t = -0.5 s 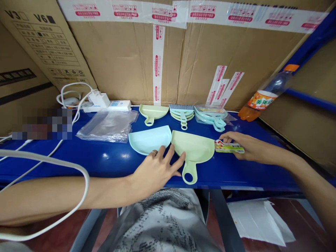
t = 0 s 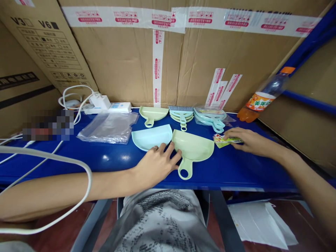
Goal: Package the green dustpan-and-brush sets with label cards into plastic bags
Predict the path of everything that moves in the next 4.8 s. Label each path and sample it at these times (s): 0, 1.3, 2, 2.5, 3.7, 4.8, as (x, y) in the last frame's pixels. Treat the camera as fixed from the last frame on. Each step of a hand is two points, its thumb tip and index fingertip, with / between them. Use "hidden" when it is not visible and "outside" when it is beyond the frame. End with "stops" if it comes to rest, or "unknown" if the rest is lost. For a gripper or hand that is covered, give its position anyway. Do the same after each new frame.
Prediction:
light blue dustpan: (152, 139) (152, 143) (152, 145) (152, 147) stops
light blue hand brush: (182, 113) (182, 113) (182, 113) (182, 113) (178, 109) (149, 145)
stack of yellow-green label cards: (227, 141) (237, 142) stops
left hand: (174, 165)/(178, 151) (151, 152)/(163, 142) (153, 153)/(165, 143) (153, 155)/(165, 145) (153, 124)/(151, 125) (150, 122)/(150, 122)

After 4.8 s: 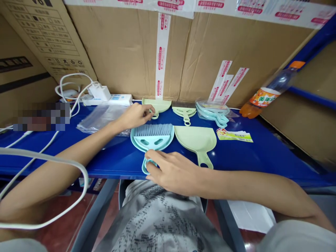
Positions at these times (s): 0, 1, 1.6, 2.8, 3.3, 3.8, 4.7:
light blue dustpan: (152, 140) (168, 113) (165, 112) (172, 106) (174, 104) (175, 104) (168, 109)
light blue hand brush: (152, 138) (170, 108) (168, 111) (172, 106) (174, 104) (175, 103) (169, 108)
left hand: (153, 115)/(153, 115) (156, 99)/(159, 105) (160, 111)/(161, 102) (159, 105)/(157, 104) (155, 106)/(156, 100) (156, 110)/(157, 101) (153, 96)/(155, 98)
right hand: (150, 173)/(153, 169) (201, 117)/(207, 117) (194, 117)/(197, 104) (191, 114)/(191, 113) (192, 112)/(192, 111) (192, 112)/(193, 110) (191, 117)/(189, 114)

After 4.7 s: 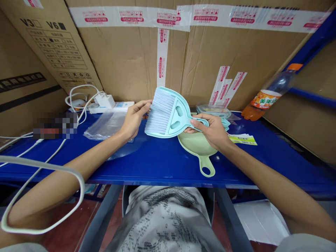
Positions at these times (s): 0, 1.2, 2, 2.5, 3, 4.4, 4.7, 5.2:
light blue dustpan: (169, 115) (154, 148) stops
green dustpan: (198, 145) (198, 145) (198, 145) (198, 145) (198, 145) (198, 145) (201, 141) (167, 108)
light blue hand brush: (170, 114) (154, 147) stops
green brush with gray bristles: hidden (185, 115) (192, 108) (219, 94) (216, 95) (197, 142) (199, 137) (167, 105)
left hand: (154, 103)/(156, 105) (163, 132)/(165, 132) (160, 128)/(159, 130) (179, 119)/(185, 121) (181, 114)/(186, 113) (148, 101)/(151, 101) (145, 101)/(147, 101) (141, 87)/(160, 105)
right hand: (191, 121)/(189, 119) (191, 128)/(183, 128) (209, 114)/(199, 112) (255, 100)/(243, 95) (241, 100)/(231, 93) (200, 170)/(193, 150) (220, 162)/(205, 147) (190, 118)/(178, 120)

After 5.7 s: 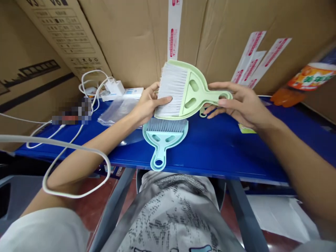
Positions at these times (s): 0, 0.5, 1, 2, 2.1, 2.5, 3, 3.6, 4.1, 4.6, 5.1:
green dustpan: (184, 92) (185, 96) (188, 87) (191, 87) (191, 86) (198, 81) (191, 86) (189, 89) (190, 87) (193, 85) (183, 90)
green brush with gray bristles: (184, 92) (185, 95) (190, 87) (191, 87) (191, 86) (198, 80) (191, 85) (190, 88) (191, 87) (195, 84) (186, 90)
left hand: (174, 100)/(174, 84) (177, 104)/(172, 91) (172, 96)/(170, 89) (167, 100)/(169, 91) (167, 100)/(169, 91) (169, 100)/(172, 96) (167, 102)/(168, 84) (166, 100)/(168, 90) (167, 99)/(167, 90) (168, 99)/(167, 90) (171, 89)/(174, 93)
right hand: (211, 102)/(206, 86) (205, 108)/(201, 110) (207, 104)/(208, 107) (206, 100)/(208, 102) (206, 100)/(208, 101) (211, 95)/(213, 97) (206, 100)/(208, 103) (206, 100)/(206, 102) (208, 98)/(208, 100) (212, 95)/(211, 99) (211, 102)/(203, 103)

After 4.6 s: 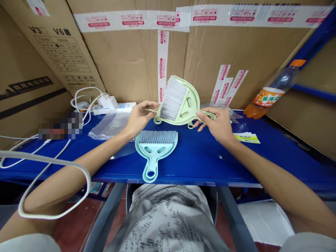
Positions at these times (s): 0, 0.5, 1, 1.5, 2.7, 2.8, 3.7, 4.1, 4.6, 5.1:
green dustpan: (180, 102) (172, 106) (184, 147) (206, 145) (198, 143) (197, 144) (197, 144) (197, 143) stops
green brush with gray bristles: (181, 102) (173, 107) (185, 147) (205, 143) (198, 142) (197, 142) (197, 142) (197, 141) stops
left hand: (158, 113)/(158, 106) (161, 106)/(164, 108) (175, 133)/(180, 130) (171, 141)/(176, 139) (164, 150)/(169, 139) (157, 156)/(157, 151) (153, 187)/(140, 182) (153, 182)/(145, 181) (155, 185)/(145, 181) (159, 185)/(150, 179)
right hand: (194, 111)/(194, 114) (193, 117)/(188, 118) (190, 128)/(184, 114) (209, 132)/(209, 131) (193, 143)/(190, 134) (196, 152)/(197, 145) (208, 178)/(223, 176) (211, 178)/(225, 172) (210, 184)/(223, 178) (209, 188)/(218, 181)

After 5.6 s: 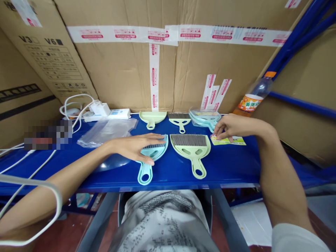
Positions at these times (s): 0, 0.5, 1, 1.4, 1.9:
yellow-green label card: (228, 140) (228, 140) (230, 138) (230, 122) (174, 142)
left hand: (151, 166)/(167, 144) (152, 166)/(167, 145) (152, 167)/(168, 144) (152, 117)/(154, 120) (162, 132)/(163, 124)
right hand: (215, 142)/(217, 140) (230, 145)/(229, 136) (228, 141)/(231, 137) (225, 121)/(217, 109) (171, 145)/(167, 138)

